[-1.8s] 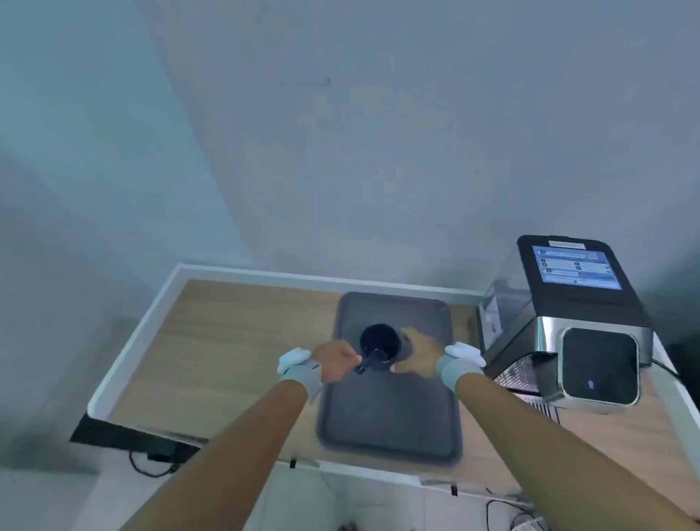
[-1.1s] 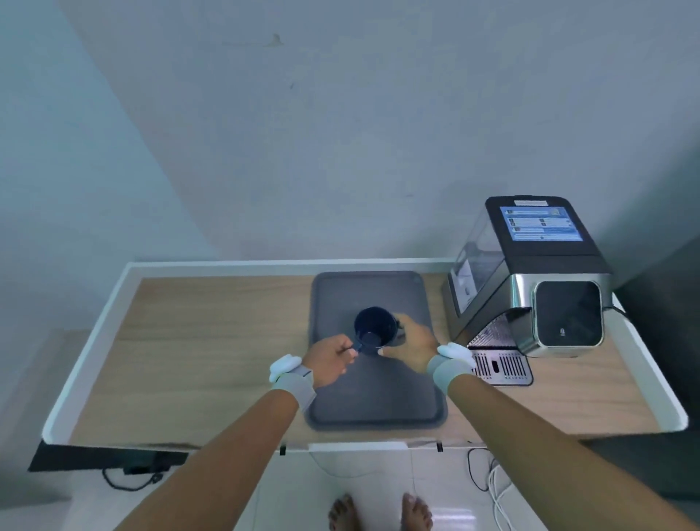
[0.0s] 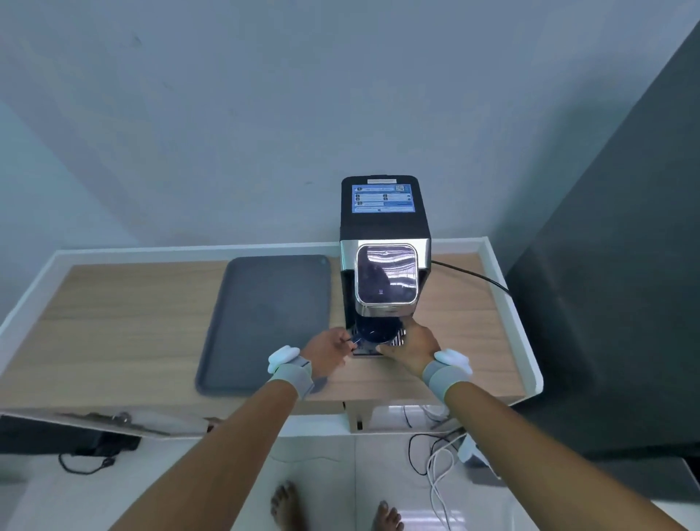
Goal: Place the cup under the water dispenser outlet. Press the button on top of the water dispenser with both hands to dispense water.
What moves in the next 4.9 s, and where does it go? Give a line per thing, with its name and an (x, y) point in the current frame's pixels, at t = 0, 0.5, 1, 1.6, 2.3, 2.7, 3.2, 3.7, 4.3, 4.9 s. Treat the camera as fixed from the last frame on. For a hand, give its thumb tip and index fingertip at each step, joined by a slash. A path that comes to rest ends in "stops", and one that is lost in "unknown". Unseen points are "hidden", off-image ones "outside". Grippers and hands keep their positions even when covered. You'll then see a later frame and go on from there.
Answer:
left hand: (349, 344)/(350, 349) (352, 342)/(354, 345) (343, 267)/(326, 251) (385, 290)/(353, 233) (384, 290)/(353, 233) (385, 290)/(353, 233) (385, 289)/(353, 233) (385, 289)/(352, 233) (362, 248)/(351, 224) (354, 226)/(354, 204)
right hand: (376, 346)/(391, 323) (380, 347)/(395, 323) (439, 258)/(440, 253) (407, 236)/(417, 214) (407, 237)/(416, 215) (408, 237)/(416, 215) (407, 237)/(416, 215) (407, 238)/(416, 215) (409, 235)/(416, 214) (412, 222)/(414, 200)

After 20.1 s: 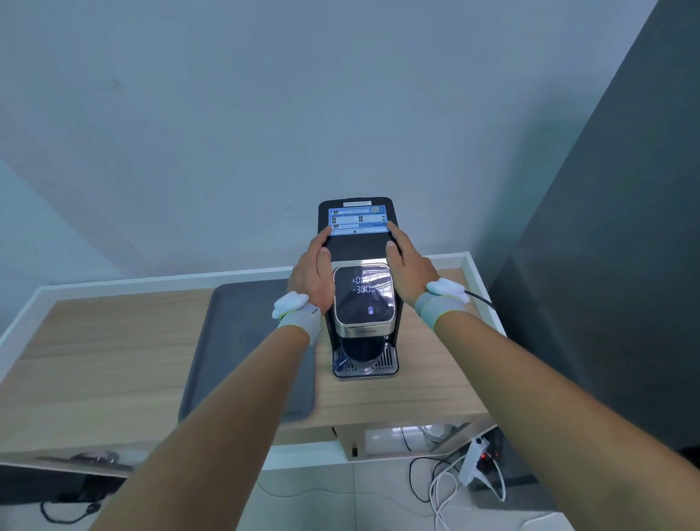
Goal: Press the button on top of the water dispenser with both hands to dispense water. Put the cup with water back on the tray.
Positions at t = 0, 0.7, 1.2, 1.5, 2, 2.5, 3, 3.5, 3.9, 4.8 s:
left hand: (318, 249)/(330, 229) (319, 250)/(330, 229) (323, 248)/(329, 228) (328, 247)/(326, 230) (365, 283)/(335, 243) (373, 301)/(337, 245) (370, 301)/(337, 245) (375, 305)/(338, 246) (358, 279)/(337, 245) (326, 352)/(331, 359)
right hand: (391, 242)/(384, 223) (390, 242)/(383, 224) (390, 242)/(384, 224) (391, 241)/(384, 223) (390, 241)/(386, 222) (392, 241)/(386, 222) (391, 242)/(384, 223) (392, 242)/(386, 224) (389, 242)/(391, 222) (390, 365)/(391, 341)

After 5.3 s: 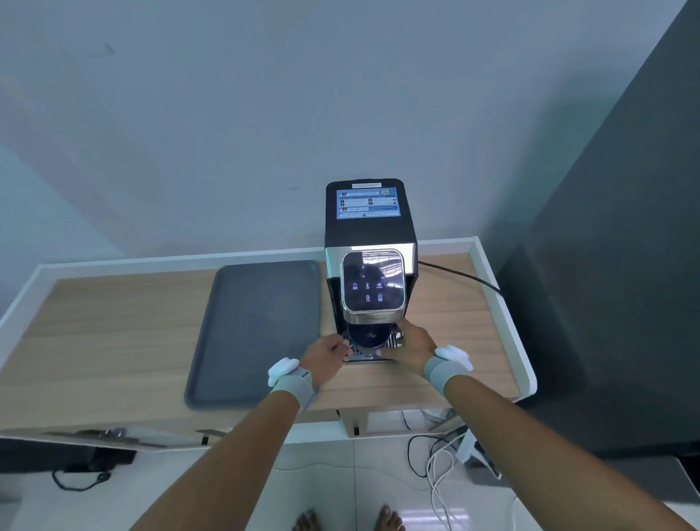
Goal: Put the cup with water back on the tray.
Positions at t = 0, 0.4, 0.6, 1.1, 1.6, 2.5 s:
dark blue cup: (370, 336) (371, 336) (373, 337) (354, 338) (264, 332) (226, 329)
left hand: (342, 344)/(346, 356) (343, 342)/(350, 351) (343, 343)/(352, 352) (325, 345)/(329, 358) (245, 339)/(245, 352) (210, 339)/(212, 349)
right hand: (378, 353)/(386, 325) (378, 352)/(383, 323) (380, 352)/(388, 323) (361, 358)/(372, 327) (276, 356)/(291, 320) (242, 352)/(259, 322)

